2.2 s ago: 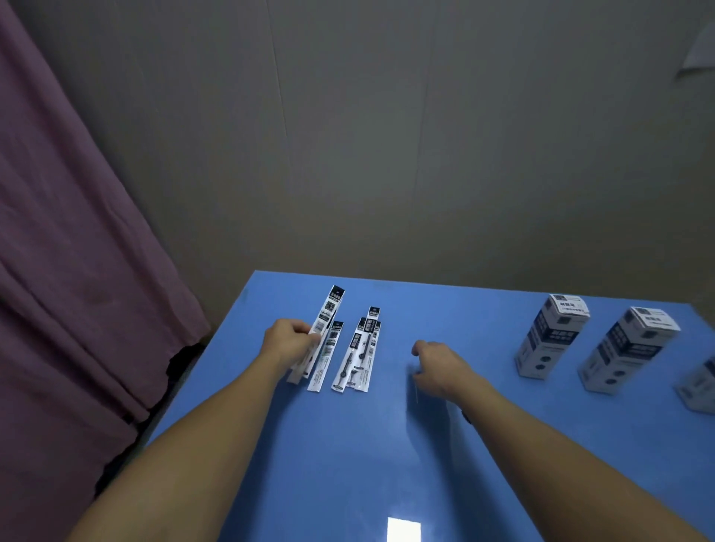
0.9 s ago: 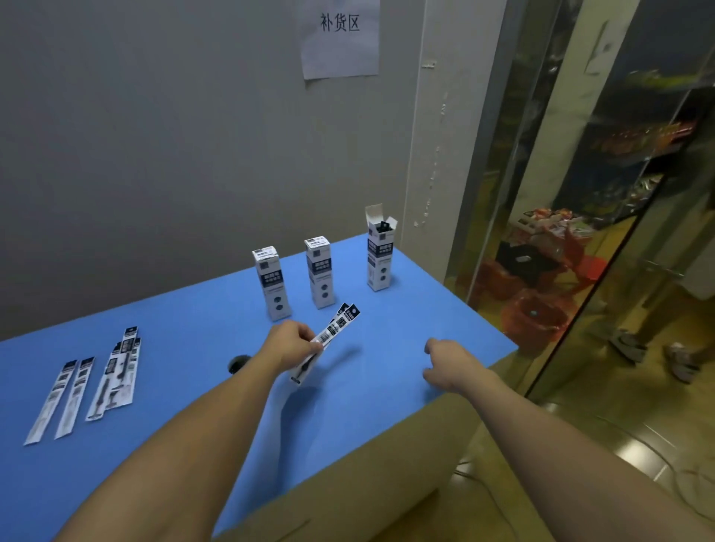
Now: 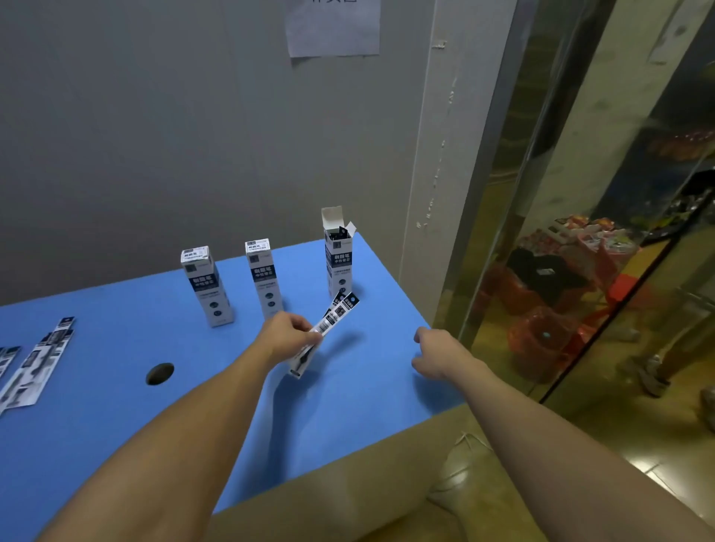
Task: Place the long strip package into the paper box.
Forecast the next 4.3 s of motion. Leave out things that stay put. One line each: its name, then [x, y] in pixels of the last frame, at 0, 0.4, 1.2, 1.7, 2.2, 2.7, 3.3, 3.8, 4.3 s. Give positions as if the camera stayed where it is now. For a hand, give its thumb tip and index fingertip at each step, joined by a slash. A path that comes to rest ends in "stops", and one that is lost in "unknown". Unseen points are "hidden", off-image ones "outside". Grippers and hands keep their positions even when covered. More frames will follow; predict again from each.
bunch of long strip packages: [322, 332] [332, 307] [308, 279] [309, 202] [321, 215] [316, 234] [340, 239] hidden hidden
open white and navy paper box: [340, 265] [340, 265] [335, 269] [319, 259] [316, 262] [314, 261] [316, 265] [313, 268] [328, 270]
left hand: [319, 338]/[314, 339] [330, 314]/[328, 316] [312, 288]/[310, 288] [321, 218]/[318, 215] [323, 228]/[328, 220] [322, 235]/[320, 224] [325, 248]/[330, 223] [327, 241]/[328, 225] [284, 274]/[288, 260]
right hand: [419, 357]/[420, 342] [407, 322]/[406, 309] [340, 267]/[343, 243] [334, 272]/[330, 251] [326, 272]/[319, 246] [323, 274]/[318, 248] [324, 278]/[319, 252] [326, 282]/[318, 255] [332, 272]/[335, 256]

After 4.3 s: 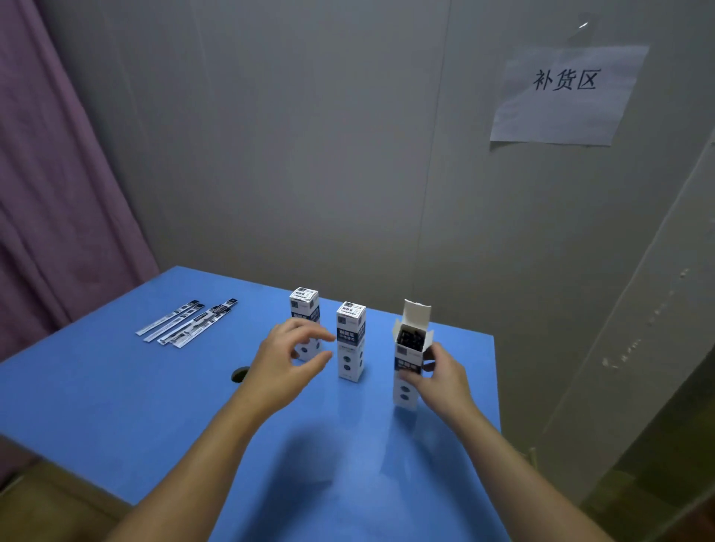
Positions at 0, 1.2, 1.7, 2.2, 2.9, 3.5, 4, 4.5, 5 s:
bunch of long strip packages: [171, 320] [171, 320] [171, 320] [171, 320] [171, 320] [169, 312] [161, 314] [159, 314] [196, 307]
left hand: [327, 354]/[334, 342] [79, 436]/[84, 416] [11, 443]/[17, 423] [59, 375]/[66, 367] [141, 323]/[139, 323] [154, 318]/[160, 315] [157, 315]/[147, 316] [151, 316]/[149, 318] [193, 311]/[194, 308]
right hand: [401, 373]/[414, 357] [236, 403]/[239, 379] [155, 407]/[164, 385] [168, 358]/[174, 347] [203, 331]/[209, 324] [202, 332]/[213, 326] [192, 333]/[204, 324] [201, 342]/[213, 333] [218, 372]/[229, 369]

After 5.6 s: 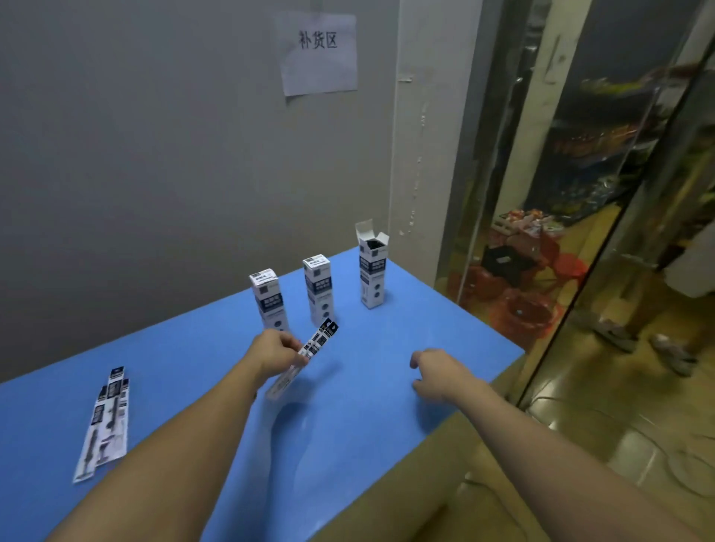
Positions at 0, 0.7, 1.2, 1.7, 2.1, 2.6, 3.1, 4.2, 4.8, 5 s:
bunch of long strip packages: [302, 358] [380, 335] [375, 319] [360, 318] [362, 302] [363, 230] [384, 200] [385, 222] hidden hidden
open white and navy paper box: [373, 272] [373, 272] [373, 272] [373, 272] [371, 271] [366, 250] [366, 242] [366, 244] [368, 251] [369, 256]
left hand: [305, 361]/[305, 357] [383, 337]/[385, 334] [376, 322]/[379, 318] [363, 320]/[363, 314] [366, 306]/[365, 301] [372, 236]/[371, 229] [393, 205]/[389, 198] [389, 228]/[384, 218] [391, 231]/[385, 226] [386, 237]/[384, 235]
right hand: [417, 378]/[414, 363] [487, 336]/[479, 325] [426, 295]/[426, 286] [385, 279]/[383, 261] [374, 276]/[370, 264] [379, 263]/[373, 249] [379, 254]/[372, 234] [380, 257]/[372, 238] [385, 262]/[375, 244] [385, 265]/[375, 248]

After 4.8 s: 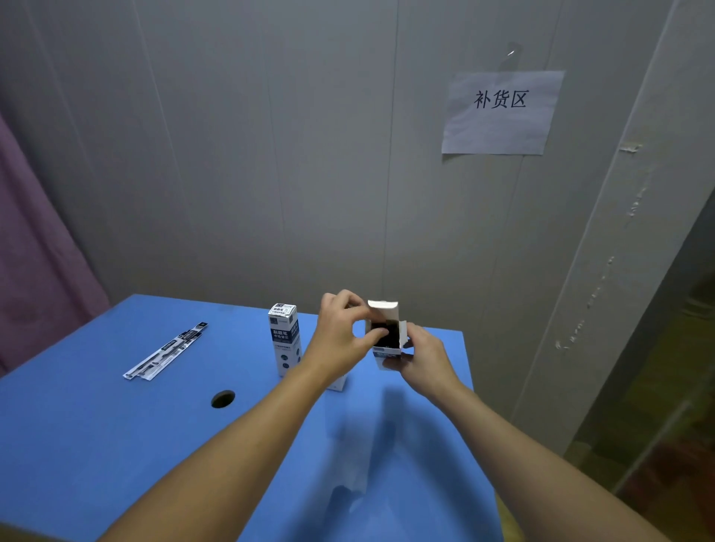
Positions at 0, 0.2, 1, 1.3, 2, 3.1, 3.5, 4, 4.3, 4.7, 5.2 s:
bunch of long strip packages: [164, 352] [164, 352] [164, 352] [164, 352] [164, 352] [164, 352] [162, 349] [160, 353] [143, 352] [122, 352] [90, 367]
open white and navy paper box: [387, 339] [388, 345] [411, 363] stops
left hand: [384, 329]/[380, 319] [380, 332]/[377, 329] [266, 402]/[269, 402] [235, 421]/[229, 415] [11, 507]/[9, 496] [99, 380]/[104, 374] [147, 348]/[143, 348] [143, 358]/[154, 353] [126, 356]/[137, 351] [114, 356]/[117, 348] [75, 377]/[81, 365]
right hand: [389, 361]/[387, 335] [389, 366]/[389, 339] [407, 381]/[420, 376] [406, 432]/[415, 423] [205, 431]/[206, 410] [177, 362]/[183, 352] [190, 352]/[198, 338] [193, 346]/[201, 334] [190, 347]/[199, 334] [182, 352]/[192, 339] [163, 376]/[177, 360]

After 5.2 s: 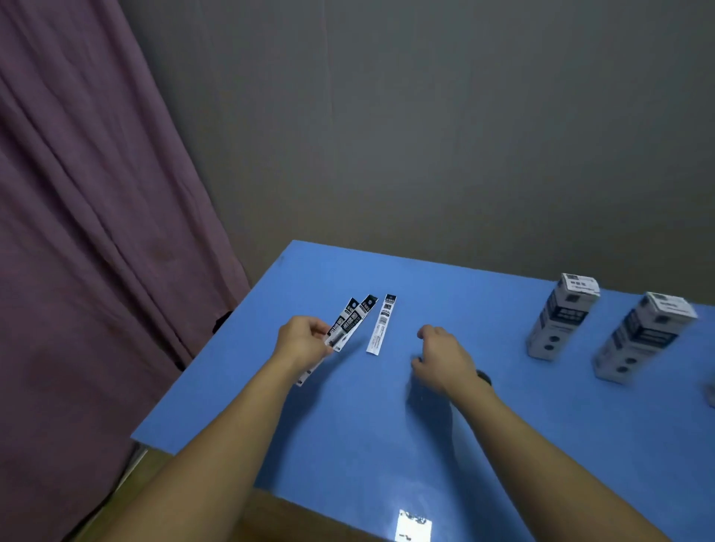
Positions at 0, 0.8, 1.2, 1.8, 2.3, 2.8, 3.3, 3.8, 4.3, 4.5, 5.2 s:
bunch of long strip packages: [334, 338] [466, 391] [591, 460] outside [704, 418] [678, 394] outside outside outside outside outside
open white and navy paper box: [709, 394] [709, 394] [709, 394] [709, 394] [709, 394] [709, 394] outside outside outside outside outside
left hand: [330, 351]/[330, 336] [443, 411]/[458, 404] [591, 483]/[605, 483] outside outside [696, 413]/[696, 400] outside outside outside outside outside
right hand: [422, 354]/[423, 334] [640, 526]/[646, 495] outside outside outside outside outside outside outside outside outside

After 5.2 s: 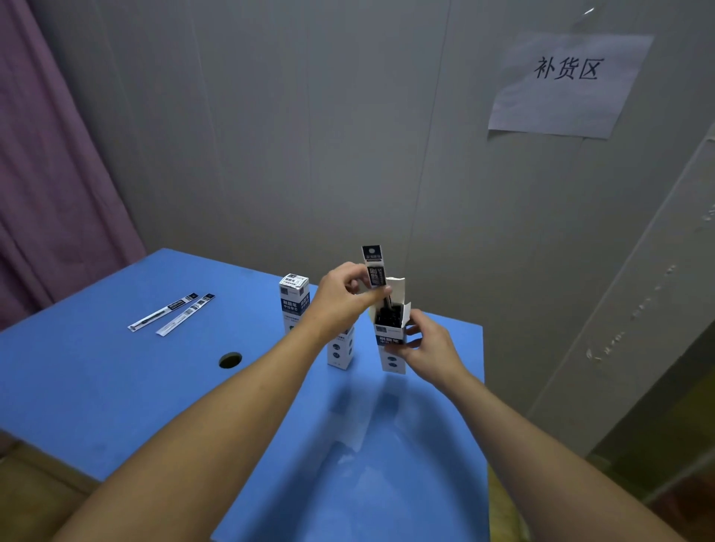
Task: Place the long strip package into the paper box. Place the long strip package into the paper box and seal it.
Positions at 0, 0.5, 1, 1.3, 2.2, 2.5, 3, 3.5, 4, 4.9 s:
bunch of long strip packages: [379, 282] [385, 292] [389, 300] [391, 305] hidden hidden hidden hidden hidden hidden
open white and navy paper box: [391, 336] [392, 335] [390, 339] [391, 339] [391, 355] [402, 362] [403, 361] [403, 361] [403, 361] hidden
left hand: [391, 288]/[386, 281] [391, 296]/[385, 294] [388, 306]/[383, 305] [388, 301]/[389, 301] [385, 313]/[385, 314] [322, 323]/[330, 318] [231, 390]/[238, 380] [98, 463]/[108, 437] outside [139, 317]/[128, 317]
right hand: [388, 347]/[393, 323] [390, 345]/[396, 323] [387, 348]/[393, 324] [390, 350]/[394, 325] [387, 364]/[395, 339] [397, 368]/[411, 350] [413, 391]/[431, 377] [314, 430]/[320, 419] [202, 409]/[207, 380] [223, 307]/[227, 298]

